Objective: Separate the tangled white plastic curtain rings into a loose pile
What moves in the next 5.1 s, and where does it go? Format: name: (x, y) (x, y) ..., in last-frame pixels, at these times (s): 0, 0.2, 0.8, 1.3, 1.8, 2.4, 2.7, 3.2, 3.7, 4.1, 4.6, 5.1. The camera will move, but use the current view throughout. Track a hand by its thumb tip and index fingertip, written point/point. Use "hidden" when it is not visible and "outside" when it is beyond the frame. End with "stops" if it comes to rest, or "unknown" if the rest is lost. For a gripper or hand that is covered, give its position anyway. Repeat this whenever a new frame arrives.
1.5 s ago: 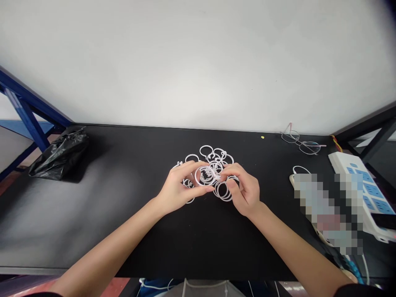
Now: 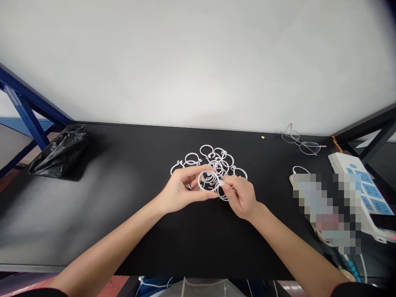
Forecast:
white plastic curtain ring: (208, 181) (207, 180) (205, 178) (204, 178) (203, 177) (202, 177) (202, 177) (201, 178) (203, 177) (203, 178) (195, 171) (157, 147)
left hand: (216, 196)/(216, 172) (215, 196)/(214, 170) (214, 195)/(212, 168) (213, 194)/(210, 167) (212, 193)/(210, 168) (211, 193)/(209, 168) (210, 191)/(210, 169) (210, 191)/(209, 171) (212, 191)/(210, 170) (211, 189)/(207, 170) (200, 175)/(201, 160) (166, 146)/(162, 146)
right hand: (224, 185)/(223, 193) (223, 183)/(222, 190) (222, 182)/(218, 180) (223, 182)/(218, 180) (223, 181)/(218, 178) (224, 181)/(218, 178) (223, 181)/(218, 178) (222, 182)/(217, 180) (222, 182)/(216, 180) (222, 182)/(216, 179) (208, 196)/(204, 178) (219, 183)/(209, 178)

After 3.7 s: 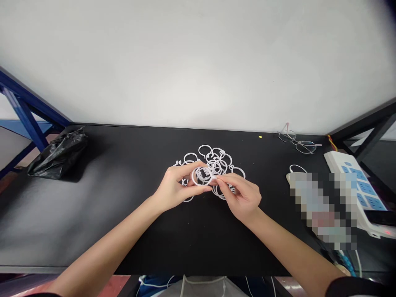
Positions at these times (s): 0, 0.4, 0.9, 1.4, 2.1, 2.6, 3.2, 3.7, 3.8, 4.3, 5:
white plastic curtain ring: (201, 176) (201, 178) (193, 171) (156, 148) (139, 156) stops
white plastic curtain ring: (177, 171) (177, 171) (177, 171) (177, 171) (177, 171) (177, 169) (180, 168) (181, 167) (181, 167) (186, 160) (198, 175)
left hand: (210, 190)/(208, 170) (209, 189)/(206, 170) (199, 174)/(199, 160) (165, 146)/(161, 147) (176, 154)/(169, 158) (188, 166)/(174, 170) (184, 167)/(183, 169) (185, 167)/(184, 169) (185, 167)/(184, 170) (187, 165)/(188, 167) (202, 181)/(206, 183)
right hand: (220, 181)/(214, 179) (220, 181)/(214, 178) (207, 195)/(202, 177) (217, 182)/(207, 177) (222, 178)/(211, 173) (219, 180)/(209, 177) (222, 178)/(213, 175) (223, 177)/(213, 174) (222, 178)/(213, 174) (221, 177)/(212, 172) (214, 178)/(209, 176)

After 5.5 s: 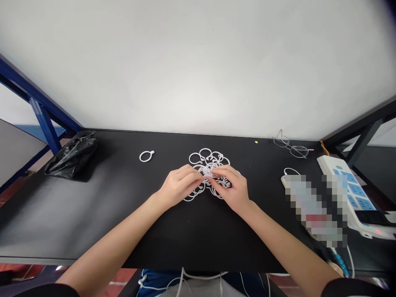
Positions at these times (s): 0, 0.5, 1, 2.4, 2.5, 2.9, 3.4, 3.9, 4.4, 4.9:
left hand: (201, 180)/(202, 180) (204, 179)/(202, 172) (205, 179)/(203, 163) stops

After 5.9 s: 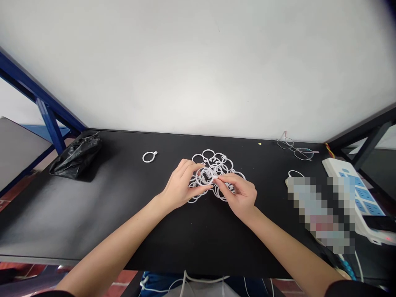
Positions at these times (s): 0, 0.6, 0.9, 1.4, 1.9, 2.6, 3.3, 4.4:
white plastic curtain ring: (207, 177) (199, 171) (167, 154) (155, 158) (154, 158) (156, 160) (155, 160) (155, 166)
left hand: (211, 185)/(206, 168) (203, 176)/(200, 166) (173, 155)/(167, 152) (164, 159)/(156, 159) (166, 156)/(152, 159) (156, 158)/(152, 158) (159, 156)/(157, 156) (182, 171)/(192, 176)
right hand: (219, 182)/(216, 180) (219, 180)/(216, 179) (224, 179)/(220, 175) stops

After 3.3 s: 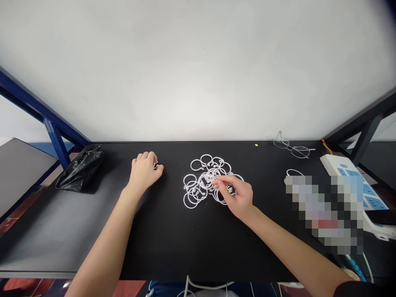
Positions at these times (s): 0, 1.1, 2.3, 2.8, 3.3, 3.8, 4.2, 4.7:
white plastic curtain ring: (190, 180) (191, 182) (194, 179) (200, 190) (200, 199) (200, 198) (200, 203) (197, 201)
left hand: (158, 165)/(156, 165) (181, 177)/(191, 181) (185, 180)/(186, 184) (199, 187)/(200, 192) (193, 186)/(199, 194) (209, 199)/(208, 189) (202, 195)/(204, 195) (200, 192)/(201, 193)
right hand: (220, 183)/(216, 180) (221, 182)/(215, 179) (218, 185)/(211, 184) (208, 194)/(202, 192) (201, 207)/(202, 204) (210, 197)/(208, 199) (211, 198)/(211, 202) (216, 194)/(214, 199)

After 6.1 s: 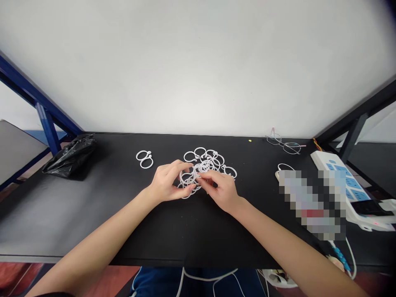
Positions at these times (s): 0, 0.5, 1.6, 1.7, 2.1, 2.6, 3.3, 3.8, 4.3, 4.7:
right hand: (199, 180)/(196, 179) (201, 177)/(199, 178) (200, 179)/(198, 179) (200, 179)/(198, 180) (200, 180)/(200, 182) (199, 181)/(202, 188) (200, 180)/(202, 188) (201, 179)/(202, 187) stops

